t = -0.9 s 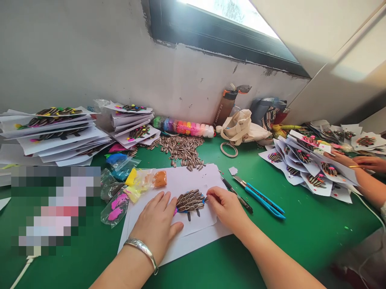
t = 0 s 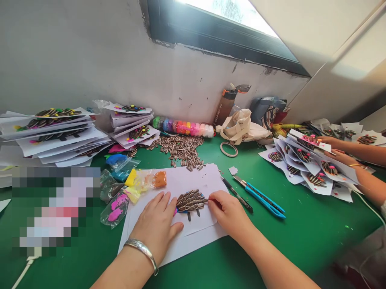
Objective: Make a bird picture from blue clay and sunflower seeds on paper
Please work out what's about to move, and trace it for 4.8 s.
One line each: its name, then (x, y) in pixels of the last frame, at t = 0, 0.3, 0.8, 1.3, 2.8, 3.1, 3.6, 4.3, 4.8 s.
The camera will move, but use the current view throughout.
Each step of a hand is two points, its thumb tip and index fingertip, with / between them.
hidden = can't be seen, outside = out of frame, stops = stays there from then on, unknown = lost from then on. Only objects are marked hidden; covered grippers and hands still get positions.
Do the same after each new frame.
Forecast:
left hand: (176, 222)/(175, 200) (176, 222)/(175, 200) (177, 222)/(175, 200) (177, 223)/(176, 200) (179, 222)/(177, 197) (173, 222)/(173, 199) (169, 212)/(169, 218) (151, 192)/(156, 187) (149, 190)/(148, 186)
right hand: (212, 201)/(210, 205) (212, 202)/(211, 210) (212, 200)/(207, 203) (199, 206)/(195, 188) (194, 212)/(195, 184) (204, 198)/(204, 180) (205, 197)/(202, 183) (205, 197)/(201, 185) (207, 195)/(201, 188)

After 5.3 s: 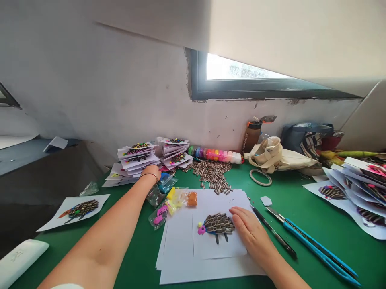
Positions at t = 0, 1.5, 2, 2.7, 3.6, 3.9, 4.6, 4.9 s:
clear plastic bag of green clay: hidden (197, 193) (209, 212) (205, 216) (205, 208) stops
left hand: (163, 170)/(160, 166) (192, 191)/(185, 190) (214, 200)/(208, 210) (210, 203)/(206, 212) (208, 200)/(202, 209) (211, 202)/(204, 212) (210, 204)/(204, 213) (207, 201)/(201, 212)
right hand: (233, 216)/(227, 210) (217, 201)/(212, 198) (220, 205)/(224, 216) (217, 208)/(224, 221) (219, 207)/(218, 216) (216, 211)/(219, 216) (220, 207)/(227, 224) (219, 210)/(218, 221)

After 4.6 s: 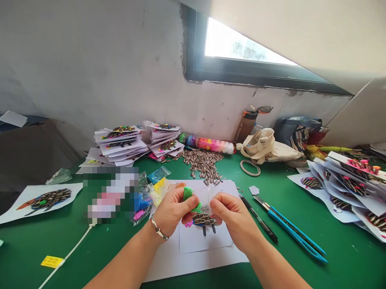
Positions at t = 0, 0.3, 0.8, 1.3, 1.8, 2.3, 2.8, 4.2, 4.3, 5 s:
clear plastic bag of green clay: (197, 200) (196, 200) (197, 203) (197, 201) (197, 202) (199, 203) (203, 205) (201, 207) stops
left hand: (201, 197)/(193, 205) (197, 193)/(190, 204) (202, 200)/(194, 210) (199, 196)/(197, 201) (203, 199)/(197, 205) (204, 200)/(200, 206) (207, 206)/(203, 209) (207, 201)/(201, 212) (207, 201)/(201, 212) (206, 202)/(205, 217)
right hand: (211, 199)/(217, 216) (210, 202)/(208, 214) (208, 207)/(217, 217) (211, 202)/(215, 215) (207, 205)/(212, 218) (204, 207)/(206, 210) (210, 199)/(214, 208) (203, 203)/(204, 210) (204, 201)/(203, 210) (205, 215)/(205, 212)

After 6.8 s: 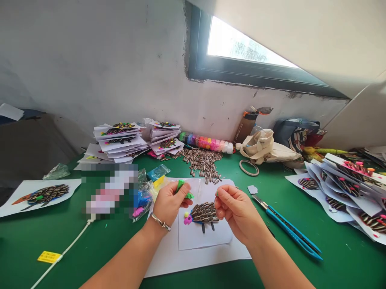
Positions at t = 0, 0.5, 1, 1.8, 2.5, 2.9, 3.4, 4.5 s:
small pinch of green clay: (217, 195) (216, 194) hidden hidden hidden hidden (201, 206) (201, 207)
right hand: (218, 189)/(218, 196) (218, 188)/(216, 197) (215, 192)/(215, 199) (214, 192)/(210, 193) (207, 201)/(209, 207) (209, 203)/(203, 206) (206, 206)/(200, 210) (214, 210)/(200, 212)

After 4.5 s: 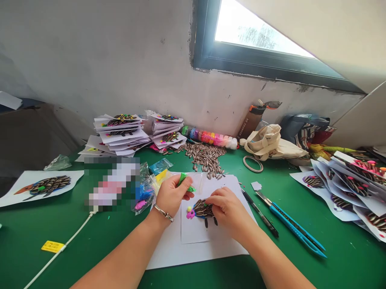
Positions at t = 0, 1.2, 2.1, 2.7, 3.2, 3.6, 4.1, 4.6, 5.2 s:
clear plastic bag of green clay: (190, 185) (196, 189) (200, 191) (200, 197) stops
left hand: (195, 177)/(191, 186) (202, 181)/(197, 191) (209, 191)/(204, 190) (209, 191)/(205, 194) (208, 193)/(207, 199) stops
right hand: (217, 205)/(203, 207) (211, 198)/(213, 192) (214, 193)/(216, 185) (213, 197)/(214, 203) (209, 197)/(209, 197) (213, 196)/(213, 199) (211, 196)/(212, 200) (212, 196)/(212, 199) (214, 202)/(210, 201)

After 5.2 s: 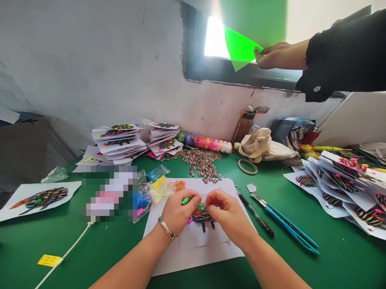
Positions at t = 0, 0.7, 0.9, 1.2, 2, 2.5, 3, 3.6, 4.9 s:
clear plastic bag of green clay: (197, 202) (198, 200) (196, 200) (197, 202) (196, 201) (197, 201) (198, 200) (200, 204) (192, 194)
left hand: (205, 197)/(202, 202) (205, 193)/(200, 201) (203, 191)/(197, 202) (204, 193)/(198, 204) (203, 193)/(199, 208) (205, 195)/(199, 208) (204, 193)/(198, 205) (210, 199)/(202, 211) (199, 188)/(192, 198)
right hand: (210, 206)/(207, 205) (211, 194)/(209, 200) (208, 198)/(204, 197) (207, 202)/(211, 210) (206, 201)/(201, 200) (204, 206)/(200, 209) (203, 209)/(195, 212) (211, 214)/(209, 220) (216, 194)/(218, 197)

